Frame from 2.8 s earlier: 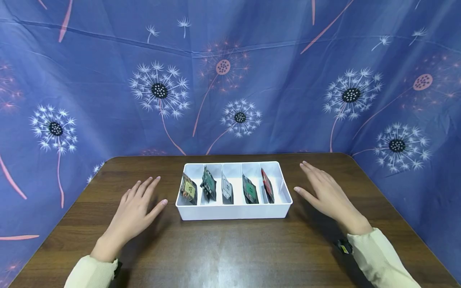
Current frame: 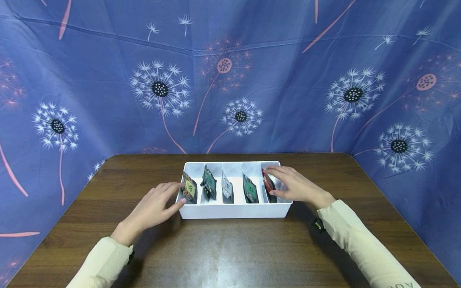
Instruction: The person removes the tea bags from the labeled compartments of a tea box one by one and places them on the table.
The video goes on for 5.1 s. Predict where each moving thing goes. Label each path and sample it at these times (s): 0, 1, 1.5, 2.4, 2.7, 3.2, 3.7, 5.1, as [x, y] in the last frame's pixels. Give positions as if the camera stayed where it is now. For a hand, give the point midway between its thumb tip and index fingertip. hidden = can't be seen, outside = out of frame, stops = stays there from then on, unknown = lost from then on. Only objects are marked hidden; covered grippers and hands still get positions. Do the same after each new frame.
red and black tea bag: [270, 186] [270, 187] [271, 186] [273, 187] [274, 187] [275, 187] [277, 187] [282, 171]
right hand: [272, 183] [270, 182] [271, 181] [274, 186] [274, 184] [278, 182] [281, 182] [295, 161]

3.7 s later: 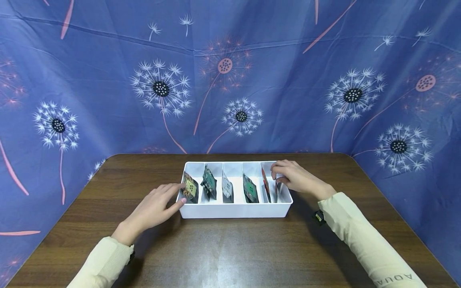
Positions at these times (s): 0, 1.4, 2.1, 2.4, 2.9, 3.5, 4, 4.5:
red and black tea bag: [277, 186] [282, 170] [300, 165] [304, 169] [303, 179] [301, 182] stops
right hand: [281, 182] [296, 160] [313, 158] [316, 162] [313, 172] [309, 173] stops

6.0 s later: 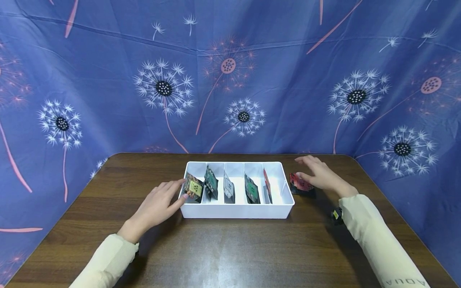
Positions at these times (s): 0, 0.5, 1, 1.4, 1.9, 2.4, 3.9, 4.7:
right hand: [302, 168] [292, 173] [279, 180] [274, 182] [272, 184] [272, 185] [278, 184] [281, 185]

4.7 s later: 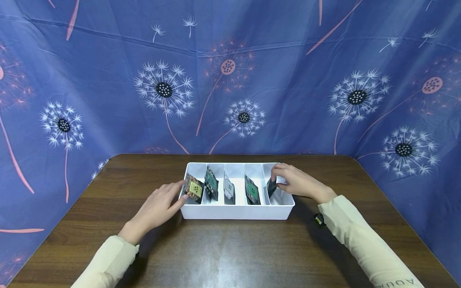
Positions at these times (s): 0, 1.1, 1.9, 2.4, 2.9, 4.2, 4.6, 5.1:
red and black tea bag: [272, 186] [275, 177] [296, 163] [310, 171] [325, 181] [331, 181] [329, 181] [327, 183]
right hand: [281, 186] [285, 173] [309, 160] [324, 167] [337, 177] stops

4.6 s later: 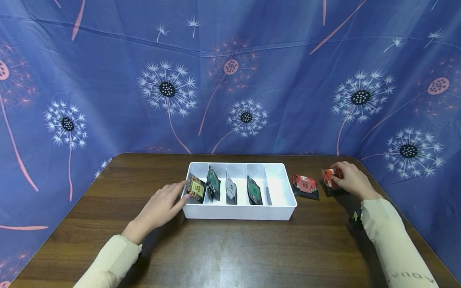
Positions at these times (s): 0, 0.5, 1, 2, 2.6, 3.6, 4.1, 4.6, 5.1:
right hand: [339, 174] [337, 176] [337, 178] [326, 174] [309, 179] [273, 185] [262, 188] [256, 191] [254, 192]

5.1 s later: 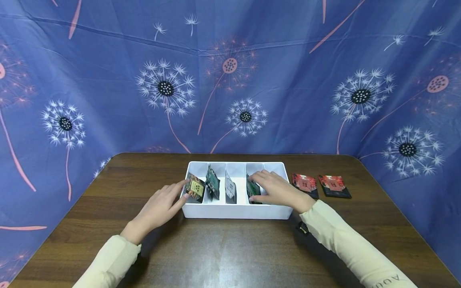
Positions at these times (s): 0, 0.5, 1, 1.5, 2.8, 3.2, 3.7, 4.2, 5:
right hand: [253, 192] [253, 189] [253, 186] [253, 185] [254, 186] [255, 186] [261, 189] [265, 189] [266, 188]

